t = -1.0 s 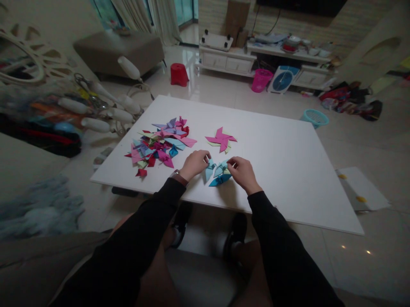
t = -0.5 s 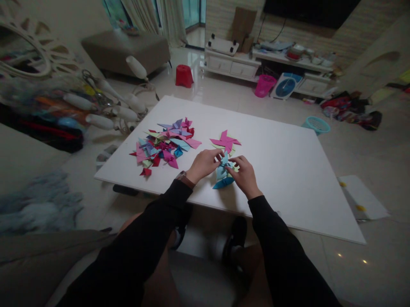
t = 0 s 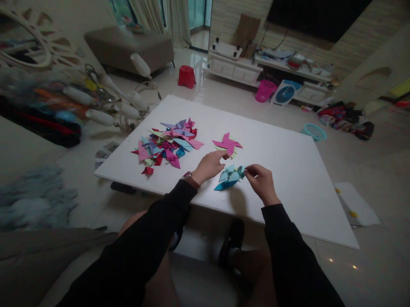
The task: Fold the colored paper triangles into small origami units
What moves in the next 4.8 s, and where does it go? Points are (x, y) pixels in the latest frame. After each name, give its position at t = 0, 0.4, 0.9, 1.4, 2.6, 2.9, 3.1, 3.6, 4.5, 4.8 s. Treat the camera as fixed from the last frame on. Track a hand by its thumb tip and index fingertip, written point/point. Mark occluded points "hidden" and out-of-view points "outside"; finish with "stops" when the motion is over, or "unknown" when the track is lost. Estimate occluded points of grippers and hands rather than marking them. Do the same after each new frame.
light blue origami crane: (237, 175) (237, 187) stops
magenta origami crane: hidden hidden hidden hidden (234, 167) (245, 168) (250, 169) (244, 171) stops
left hand: (222, 165)/(229, 159) (221, 164)/(227, 161) (215, 163)/(219, 160) (187, 154)/(173, 148) (233, 171)/(235, 170) (232, 162)/(234, 157) (230, 163)/(232, 157) (228, 163)/(231, 157) (276, 214)/(277, 200) (286, 229)/(284, 217)
right hand: (246, 172)/(244, 172) (245, 184)/(241, 183) (240, 181)/(241, 181) (243, 174)/(243, 177) (237, 167)/(237, 167) (253, 167)/(251, 165) (258, 168)/(256, 168) (251, 170)/(251, 169) (252, 166)/(253, 165) (253, 165)/(253, 165)

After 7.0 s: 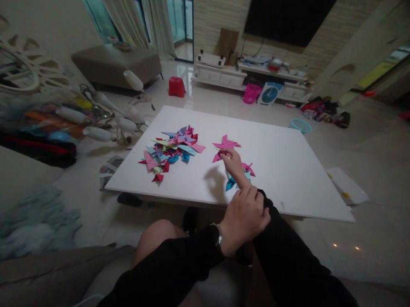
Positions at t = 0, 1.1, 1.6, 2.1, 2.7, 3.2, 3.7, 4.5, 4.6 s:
magenta origami crane: (220, 156) (223, 167) (226, 172) (228, 177) stops
left hand: (267, 209)/(262, 202) (286, 220)/(279, 220) (265, 192)/(261, 193) (263, 188)/(259, 191) (265, 189)/(260, 191) (247, 165)/(244, 170) (232, 149)/(230, 156) (216, 139)/(216, 147) (217, 140)/(218, 148)
right hand: (222, 154)/(219, 152) (228, 172)/(222, 171) unknown

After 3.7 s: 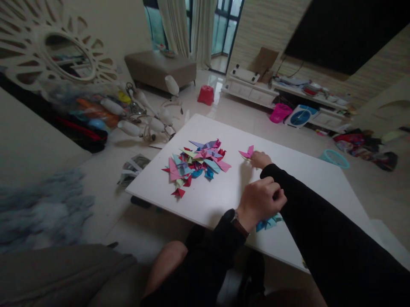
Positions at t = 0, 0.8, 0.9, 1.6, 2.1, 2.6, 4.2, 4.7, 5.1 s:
light pink origami crane: hidden hidden hidden (309, 201) (321, 211) (331, 213) (269, 192) (264, 195) (264, 195)
left hand: (281, 191)/(276, 198) (265, 175)/(263, 185) (266, 177)/(264, 186) (282, 196)/(283, 195) (288, 199)/(287, 199) (278, 190)/(280, 186) (264, 185)/(268, 185) (258, 175)/(264, 176) (251, 168)/(256, 167)

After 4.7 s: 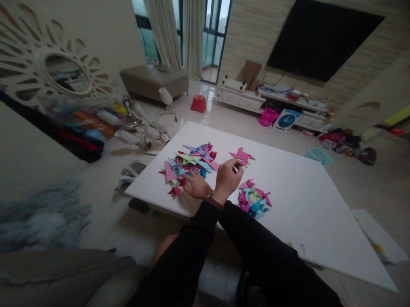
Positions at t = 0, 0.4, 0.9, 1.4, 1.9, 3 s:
lavender origami crane: hidden hidden (257, 188) (270, 181) stops
left hand: (240, 168)/(244, 168) (232, 162)/(237, 161) (243, 176)/(242, 172) (263, 184)/(258, 184) (272, 187)/(262, 184) (273, 188)/(268, 183)

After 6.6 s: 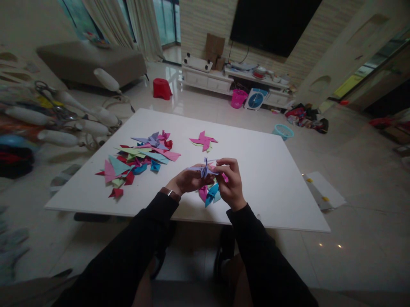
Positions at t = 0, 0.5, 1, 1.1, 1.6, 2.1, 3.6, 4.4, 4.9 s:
lavender origami crane: (205, 170) (205, 170) (204, 169) (203, 169) (203, 168) (208, 165) (223, 169) hidden hidden
right hand: (216, 172)/(212, 173) (216, 175)/(216, 168) (220, 172)/(219, 168) (221, 172)/(217, 170) (222, 170)/(218, 170) (225, 165)/(223, 165) (222, 165)/(227, 161) (174, 144)/(178, 143) (150, 165)/(151, 162)

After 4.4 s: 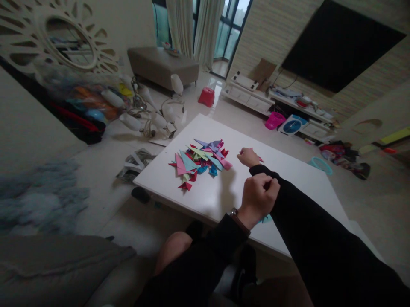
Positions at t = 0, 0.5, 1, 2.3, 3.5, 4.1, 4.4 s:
small blue origami piece: (213, 171) (214, 171) hidden (326, 246) stops
red origami piece: (185, 186) (185, 186) (185, 186) (185, 186) (281, 191) (283, 195) (290, 199)
left hand: (277, 179)/(275, 194) (263, 165)/(260, 177) (265, 168)/(264, 181) (271, 177)/(269, 187) (281, 186)/(276, 181) (293, 196)/(289, 191) (301, 204)/(295, 197)
right hand: (240, 156)/(241, 155) (214, 168)/(214, 166) (264, 167)/(265, 168) unknown

